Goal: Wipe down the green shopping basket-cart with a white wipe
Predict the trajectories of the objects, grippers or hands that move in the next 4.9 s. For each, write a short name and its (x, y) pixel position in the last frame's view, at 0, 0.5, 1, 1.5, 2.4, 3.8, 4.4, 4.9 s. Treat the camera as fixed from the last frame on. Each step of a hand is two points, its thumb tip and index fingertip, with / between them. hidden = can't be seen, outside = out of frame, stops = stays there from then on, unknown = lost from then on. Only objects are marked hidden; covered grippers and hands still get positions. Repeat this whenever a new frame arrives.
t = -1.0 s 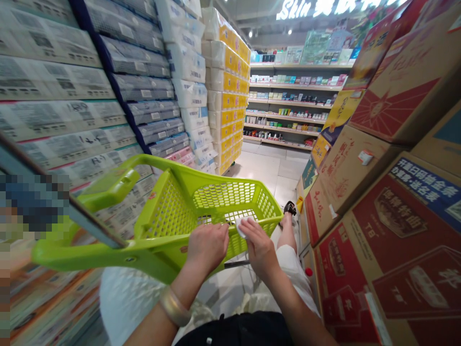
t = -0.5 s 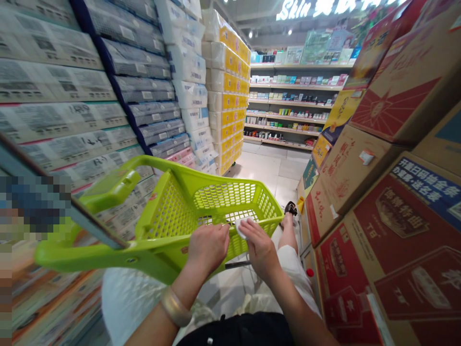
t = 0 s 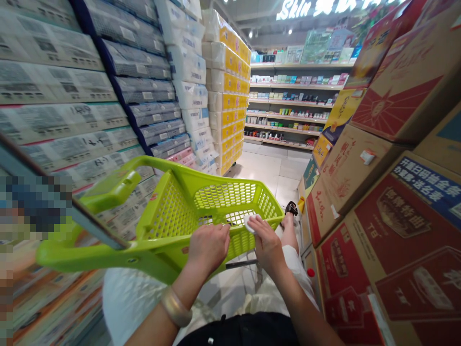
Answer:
green plastic shopping cart: (200, 212) (199, 211) (200, 210) (207, 205) (225, 188) (240, 194) (237, 196) (235, 197)
white wipe: (249, 223) (266, 218) (274, 219) (276, 220) (274, 228) (263, 231) (248, 241) (247, 243)
left hand: (227, 232)/(226, 236) (228, 231)/(227, 235) (233, 229)/(229, 234) (236, 223)/(228, 230) (236, 219)/(240, 200) (237, 241)/(238, 226) (241, 247)/(237, 233) (241, 249)/(235, 246)
right hand: (257, 232)/(246, 222) (266, 229)/(256, 218) (274, 227)/(265, 218) (282, 230)/(274, 219) (277, 237)/(267, 226) (263, 244)/(253, 234) (260, 252)/(249, 242) (260, 252)/(248, 242)

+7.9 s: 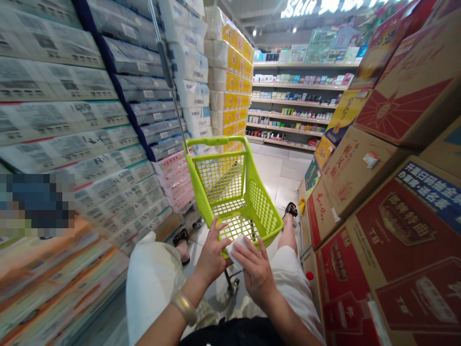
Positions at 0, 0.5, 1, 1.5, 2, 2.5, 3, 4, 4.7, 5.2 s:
green plastic shopping cart: (232, 198) (235, 193) (237, 189) (238, 188) (238, 187) (235, 186) (236, 186) (230, 188) stops
white wipe: (236, 251) (242, 239) (245, 235) (258, 228) (272, 221) (259, 218) (265, 220) (243, 228) (231, 234) (236, 230)
left hand: (234, 252)/(232, 248) (236, 246)/(234, 241) (234, 238)/(233, 233) (236, 236)/(234, 231) (235, 233)/(232, 227) (228, 229)/(226, 224) (226, 228)/(220, 230) (237, 243)/(237, 230) (235, 248)/(229, 245) (234, 249)/(229, 247)
right hand: (251, 259)/(236, 249) (253, 252)/(240, 239) (256, 250)/(242, 236) (265, 244)/(253, 229) (273, 234)/(264, 219) (263, 232)/(253, 218) (273, 231)/(263, 219) (254, 239)/(240, 234) (245, 238)/(232, 234) (246, 240)/(234, 237)

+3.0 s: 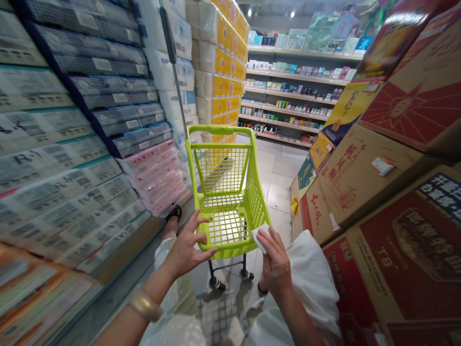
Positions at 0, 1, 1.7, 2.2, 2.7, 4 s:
green plastic shopping cart: (225, 192) (217, 196) stops
white wipe: (260, 236) (232, 251) (217, 260) (223, 255) (232, 239) (233, 236)
left hand: (212, 246)/(203, 249) (225, 269)/(224, 250) (222, 274)/(215, 268) (220, 275)/(215, 271) stops
right hand: (269, 250)/(257, 236) (246, 265)/(228, 260) (234, 265)/(218, 261) (236, 269)/(220, 265) (239, 256)/(224, 252) (241, 249)/(226, 245)

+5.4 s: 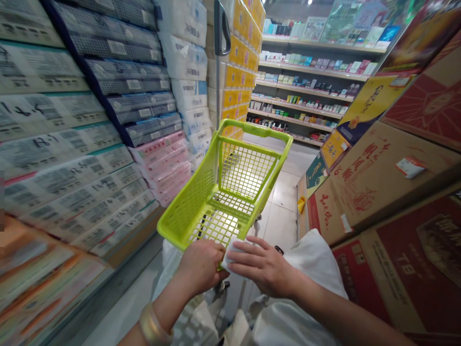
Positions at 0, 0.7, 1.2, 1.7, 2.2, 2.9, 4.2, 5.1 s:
white wipe: (230, 255) (247, 226) (236, 244) (231, 252) (241, 237) (234, 249) (231, 255) (236, 247)
right hand: (248, 263)/(232, 260) (254, 239)/(239, 235) (251, 253)/(236, 250) (248, 259)/(233, 258) (254, 246)/(238, 245) (251, 255)/(235, 254) (249, 260)/(232, 259) (251, 255)/(234, 254)

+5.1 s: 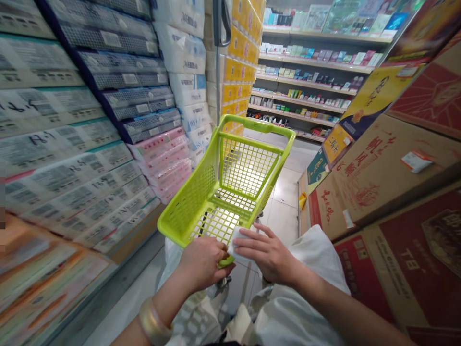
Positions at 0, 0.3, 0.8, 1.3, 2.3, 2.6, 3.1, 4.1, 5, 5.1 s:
green plastic shopping cart: (227, 186) (227, 188) (229, 188) (229, 191) (234, 181) stops
white wipe: (237, 243) (237, 237) (243, 227) (260, 210) (243, 207) (249, 200) (241, 207) (259, 191) (243, 204) (242, 205)
left hand: (232, 266)/(222, 266) (228, 273)/(217, 270) (238, 257)/(230, 238) (245, 234)/(243, 227) (236, 224)/(234, 220) (237, 217)/(235, 219) (235, 217)/(231, 220) stops
right hand: (252, 251)/(235, 250) (253, 244)/(235, 241) (256, 231)/(240, 226) (267, 221)/(252, 214) (251, 212)/(238, 207) (255, 208)/(243, 201) (251, 213)/(238, 205) (259, 204)/(248, 194) (251, 212)/(239, 204) (251, 213)/(237, 206)

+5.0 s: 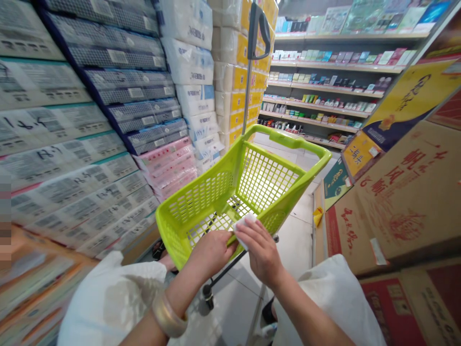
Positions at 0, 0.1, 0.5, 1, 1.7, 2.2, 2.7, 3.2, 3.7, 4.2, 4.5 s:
green plastic shopping cart: (239, 197) (240, 197) (240, 197) (238, 199) (226, 205) (221, 211) (218, 213) (214, 216) (212, 218) (207, 222) (205, 223)
white wipe: (244, 228) (242, 230) (242, 230) (259, 219) (233, 234) (230, 245) (234, 244) (238, 243) (262, 228) (277, 219) (274, 222)
left hand: (235, 242)/(234, 245) (234, 242)/(233, 245) (234, 243)/(233, 246) (231, 245)/(230, 249) (212, 257)/(214, 258) (206, 269)/(209, 270) (197, 278)/(200, 276) (225, 259)/(226, 228) (232, 255)/(235, 245) (234, 265)/(234, 246) (232, 266)/(233, 249)
right hand: (253, 238)/(239, 228) (252, 239)/(236, 231) (253, 240)/(237, 232) (261, 233)/(246, 223) (246, 243)/(229, 233) (240, 258)/(222, 248) (242, 259)/(225, 248) (245, 259)/(230, 245) (265, 245)/(249, 231) (276, 238)/(259, 225) (277, 240)/(258, 227)

